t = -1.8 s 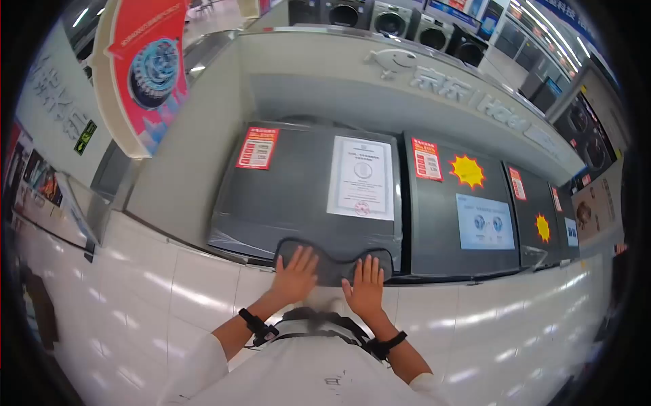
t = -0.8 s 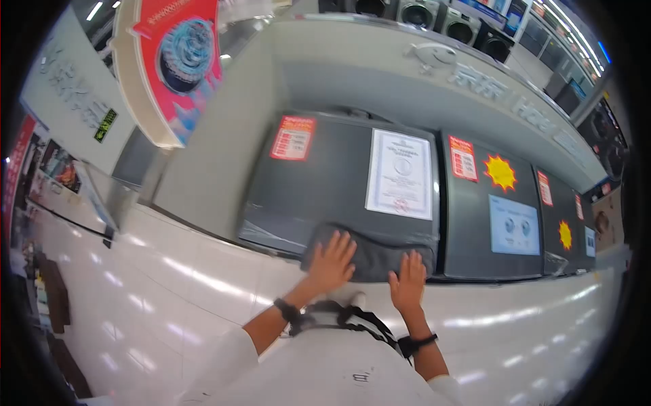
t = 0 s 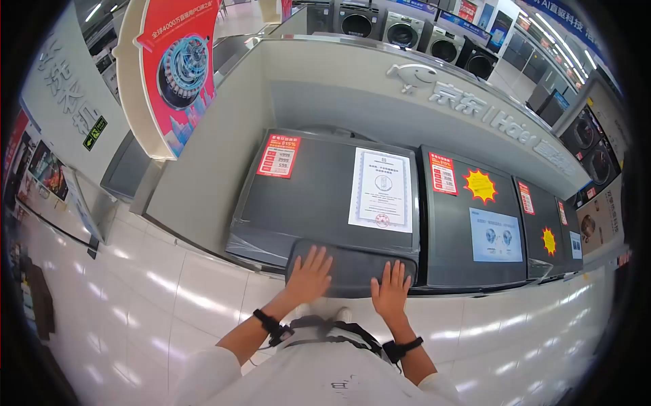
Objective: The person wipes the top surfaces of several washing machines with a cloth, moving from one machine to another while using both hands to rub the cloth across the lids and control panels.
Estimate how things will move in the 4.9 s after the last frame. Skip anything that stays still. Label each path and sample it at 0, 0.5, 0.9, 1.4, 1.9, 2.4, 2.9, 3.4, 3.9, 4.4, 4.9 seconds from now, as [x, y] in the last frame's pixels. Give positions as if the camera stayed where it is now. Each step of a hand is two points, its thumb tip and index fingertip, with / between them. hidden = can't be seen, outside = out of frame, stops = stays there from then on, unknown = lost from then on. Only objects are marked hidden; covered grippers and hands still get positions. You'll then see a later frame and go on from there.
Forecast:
gray and yellow cleaning cloth: [351, 272] [354, 280] [352, 263] [336, 262] [364, 270] [350, 281] [282, 251] [270, 258] [281, 256] [345, 259] [378, 270]
left hand: [328, 279]/[329, 258] [335, 293]/[333, 269] [341, 261]/[335, 240] [320, 261]/[311, 249] [349, 273]/[341, 252] [343, 293]/[341, 272] [274, 254]/[273, 232] [259, 264]/[259, 240] [271, 251]/[269, 230] [337, 257]/[329, 234] [376, 261]/[365, 247]
right hand: [374, 281]/[390, 264] [371, 295]/[388, 277] [364, 266]/[381, 249] [332, 261]/[347, 241] [373, 280]/[388, 260] [349, 298]/[364, 275] [277, 257]/[291, 236] [263, 270]/[277, 250] [279, 258]/[294, 240] [354, 257]/[368, 240] [386, 272]/[390, 255]

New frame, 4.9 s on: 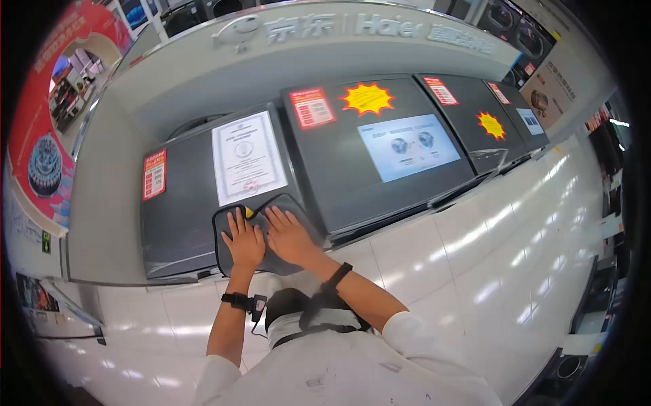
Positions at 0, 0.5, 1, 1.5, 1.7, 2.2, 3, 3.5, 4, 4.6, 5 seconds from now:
gray and yellow cleaning cloth: [264, 239] [357, 221] [432, 189] [445, 170] [441, 161] [433, 146] [391, 136] [383, 138] [421, 139] [432, 146] [382, 172]
yellow starburst price tag: [367, 98] [367, 98] [367, 98] [367, 98] [367, 98] [367, 98] [352, 97] [347, 98] [391, 99] [400, 103] [349, 117]
left hand: [258, 231]/[245, 221] [352, 216]/[334, 198] [425, 184]/[413, 164] [446, 159]/[437, 143] [439, 147]/[429, 139] [425, 128]/[413, 118] [381, 121]/[368, 117] [374, 123]/[360, 116] [417, 125]/[404, 114] [430, 133]/[419, 121] [374, 154]/[360, 144]
right hand: [270, 239]/[268, 219] [372, 217]/[376, 198] [444, 185]/[449, 171] [452, 163]/[449, 146] [447, 150]/[442, 133] [433, 126]/[428, 112] [388, 120]/[381, 106] [380, 122]/[373, 107] [420, 126]/[414, 112] [432, 133]/[428, 117] [380, 153]/[375, 134]

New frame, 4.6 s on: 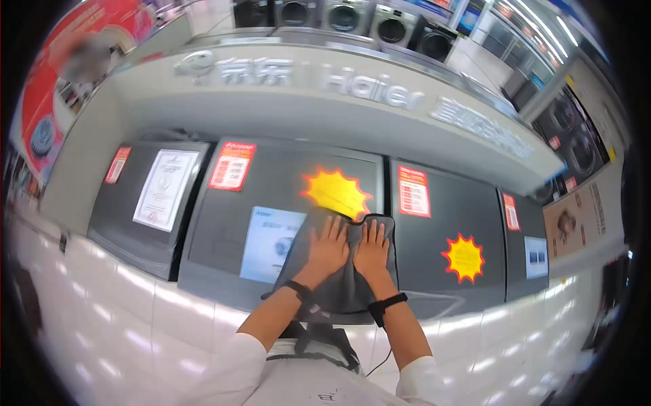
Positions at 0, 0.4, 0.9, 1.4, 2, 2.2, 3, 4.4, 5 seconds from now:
gray and yellow cleaning cloth: [341, 262] [252, 265] [244, 256] [313, 260] [214, 272] [245, 279] [257, 280] [411, 313] [457, 311]
yellow starburst price tag: [336, 193] [257, 192] [264, 188] [344, 191] stops
left hand: [344, 246]/[341, 226] [249, 244]/[245, 226] [250, 236]/[247, 216] [326, 238]/[328, 215] [210, 256]/[206, 238] [239, 265]/[233, 243] [236, 270]/[238, 254] [399, 314]/[402, 292] [454, 312]/[458, 292]
right hand: [354, 245]/[362, 224] [263, 245]/[268, 222] [259, 245]/[265, 223] [332, 255]/[347, 239] [218, 267]/[222, 244] [259, 278]/[266, 258] [285, 264]/[297, 247] [431, 311]/[446, 300] [468, 308]/[481, 299]

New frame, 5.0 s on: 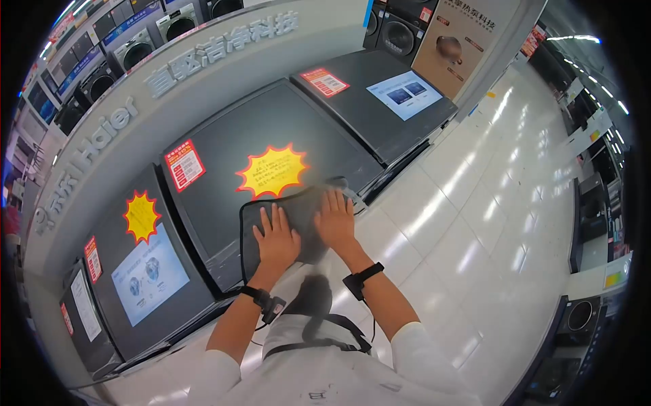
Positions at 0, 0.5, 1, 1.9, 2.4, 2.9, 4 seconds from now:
gray and yellow cleaning cloth: [300, 228] [339, 194] [349, 180] [298, 218] [233, 262] [231, 267] [252, 286]
left hand: [294, 233]/[279, 211] [348, 197]/[334, 180] [363, 185]/[351, 173] [312, 233]/[300, 235] [236, 272]/[221, 259] [218, 259]/[204, 245] [256, 315]/[246, 314]
right hand: [317, 213]/[326, 193] [355, 186]/[359, 166] [368, 177]/[364, 158] [317, 215]/[300, 200] [251, 263]/[236, 245] [237, 261]/[228, 243] [264, 269]/[243, 265]

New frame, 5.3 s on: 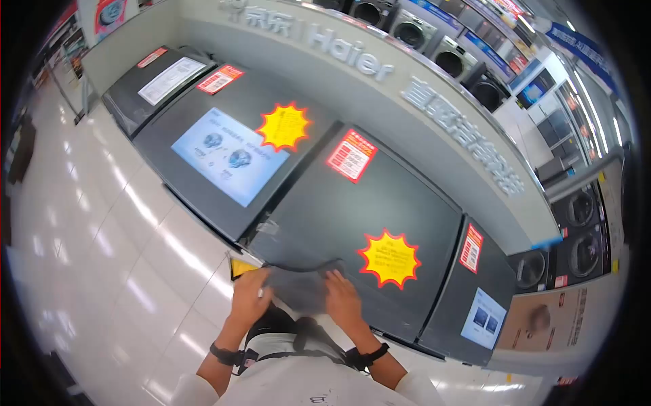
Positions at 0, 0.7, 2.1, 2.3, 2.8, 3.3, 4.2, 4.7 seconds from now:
gray and yellow cleaning cloth: [297, 287] [349, 273] [348, 245] [354, 242] [360, 231] [362, 230] [352, 235] [337, 233]
yellow starburst price tag: [390, 259] [390, 259] [399, 186] [400, 184] [400, 177] stops
left hand: [270, 287]/[269, 272] [351, 258]/[355, 237] [343, 231]/[346, 209] [346, 229]/[351, 208] [356, 219]/[362, 199] [358, 215]/[363, 196] [348, 229]/[351, 209] [333, 217]/[337, 196]
right hand: [331, 293]/[328, 280] [369, 270]/[383, 252] [374, 225]/[389, 208] [375, 223]/[390, 205] [374, 213]/[390, 196] [373, 210]/[389, 192] [373, 209]/[389, 191] [366, 223]/[383, 210]

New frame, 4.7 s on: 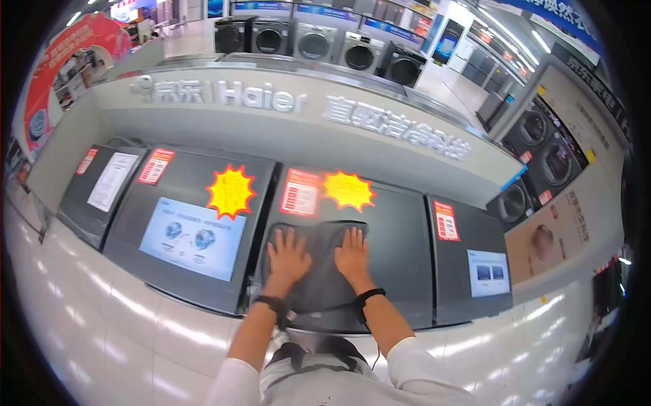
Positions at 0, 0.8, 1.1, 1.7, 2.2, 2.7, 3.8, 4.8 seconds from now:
gray and yellow cleaning cloth: [318, 268] [319, 261] [324, 265] [306, 259] [324, 262] [322, 261] [349, 264] [384, 280]
left hand: [309, 256]/[303, 237] [307, 243]/[297, 223] [306, 244]/[297, 223] [300, 244]/[296, 222] [304, 242]/[296, 223] [304, 242]/[296, 222] [329, 242]/[317, 223] [368, 257]/[358, 237]
right hand: [340, 248]/[349, 230] [331, 251]/[343, 233] [355, 258]/[368, 241] [331, 280]/[332, 269] [390, 277]/[396, 270] [345, 241]/[355, 227] [376, 246]/[388, 232] [409, 264]/[419, 251]

